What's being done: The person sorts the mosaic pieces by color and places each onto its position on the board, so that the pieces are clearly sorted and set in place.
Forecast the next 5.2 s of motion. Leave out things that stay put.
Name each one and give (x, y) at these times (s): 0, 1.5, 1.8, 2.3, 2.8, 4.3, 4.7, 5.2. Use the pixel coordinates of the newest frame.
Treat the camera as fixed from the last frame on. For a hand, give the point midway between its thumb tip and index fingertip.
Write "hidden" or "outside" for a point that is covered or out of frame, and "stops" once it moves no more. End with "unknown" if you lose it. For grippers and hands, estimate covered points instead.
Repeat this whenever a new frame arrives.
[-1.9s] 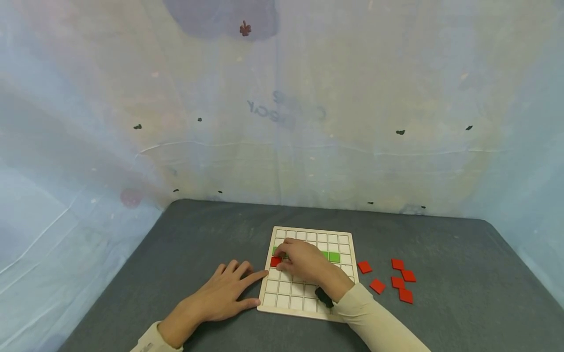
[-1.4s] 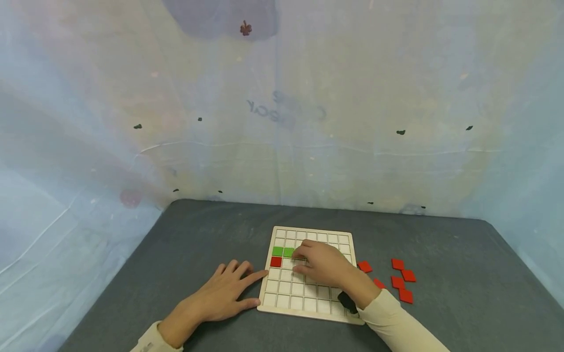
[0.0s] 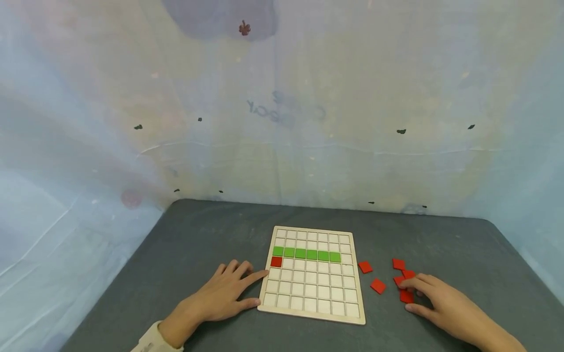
red square mosaic tile: (407, 296) (406, 297) (406, 295) (406, 291) (406, 291) (386, 286) (381, 285) (371, 284)
right hand: (398, 303) (398, 300) (400, 299) (397, 293) (396, 295) (376, 292) (370, 290) (361, 288)

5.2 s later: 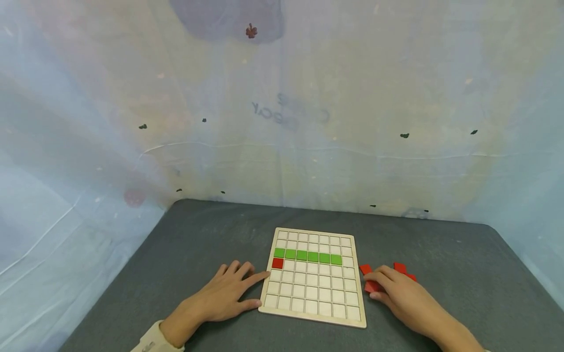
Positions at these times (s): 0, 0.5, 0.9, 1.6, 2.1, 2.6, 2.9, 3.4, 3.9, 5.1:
red square mosaic tile: (372, 286) (355, 279) (337, 270) (308, 261) (298, 259) (295, 258) (290, 257) (289, 264) stops
right hand: (362, 291) (348, 283) (331, 275) (300, 267) (291, 263) (288, 261) (285, 261) (285, 267) (285, 268) (326, 267)

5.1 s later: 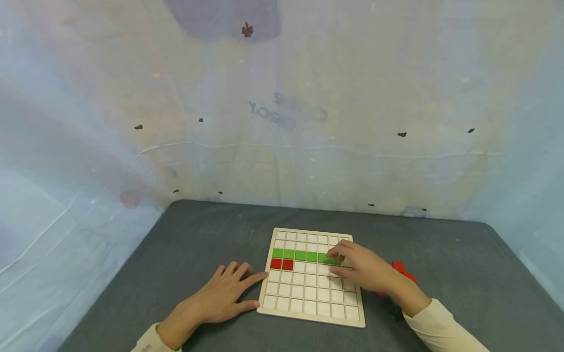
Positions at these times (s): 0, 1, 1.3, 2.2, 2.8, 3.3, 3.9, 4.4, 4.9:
red square mosaic tile: (380, 293) (380, 293) (380, 294) (381, 295) (381, 293) (382, 289) (381, 290) (378, 290) (370, 286)
right hand: (325, 267) (369, 296) (371, 299) (373, 300) (373, 297) (373, 293) (373, 293) (370, 293) (362, 290)

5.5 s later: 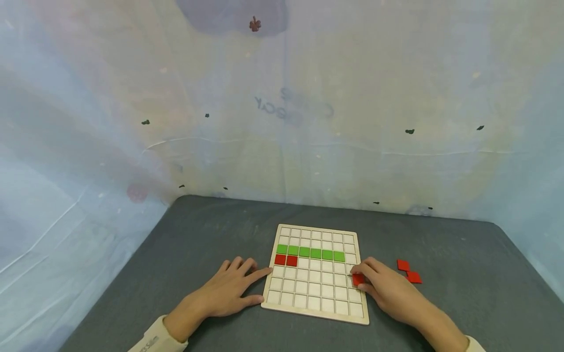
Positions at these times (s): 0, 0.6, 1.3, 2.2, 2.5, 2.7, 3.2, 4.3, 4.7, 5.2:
red square mosaic tile: (358, 279) (340, 275) (320, 258) (306, 261) stops
right hand: (351, 284) (333, 280) (312, 263) (298, 265) (297, 266) (297, 267) (306, 267) (365, 273) stops

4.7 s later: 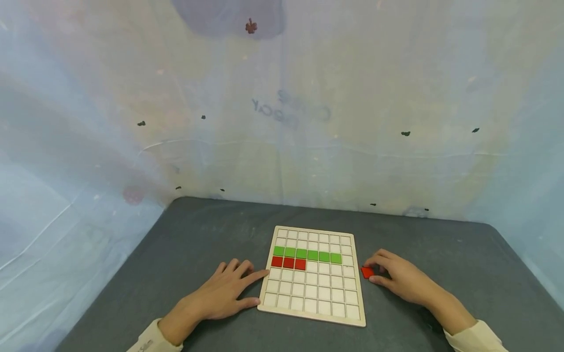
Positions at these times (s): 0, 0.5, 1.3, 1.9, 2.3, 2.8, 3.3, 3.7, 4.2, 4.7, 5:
red square mosaic tile: (368, 272) (368, 273) (367, 275) (366, 276) (361, 272) (356, 269) (350, 267) (348, 265) (335, 265) (324, 264) (320, 265)
right hand: (363, 276) (362, 276) (362, 279) (360, 279) (355, 276) (351, 273) (345, 271) (343, 270) (330, 269) (319, 268) (315, 270)

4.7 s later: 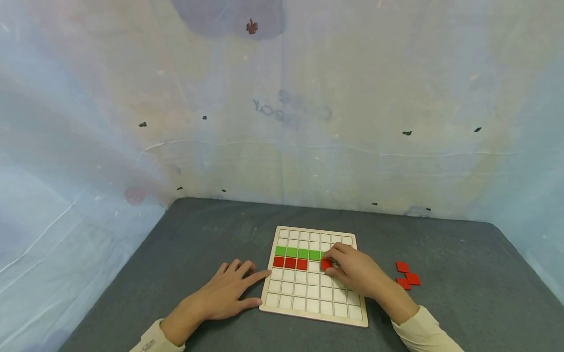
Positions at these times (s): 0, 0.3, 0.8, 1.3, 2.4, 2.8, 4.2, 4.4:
red square mosaic tile: (326, 264) (322, 265) (318, 266) stops
right hand: (321, 268) (317, 270) (313, 272) (311, 271) (381, 284) (397, 290) (402, 294) (402, 294)

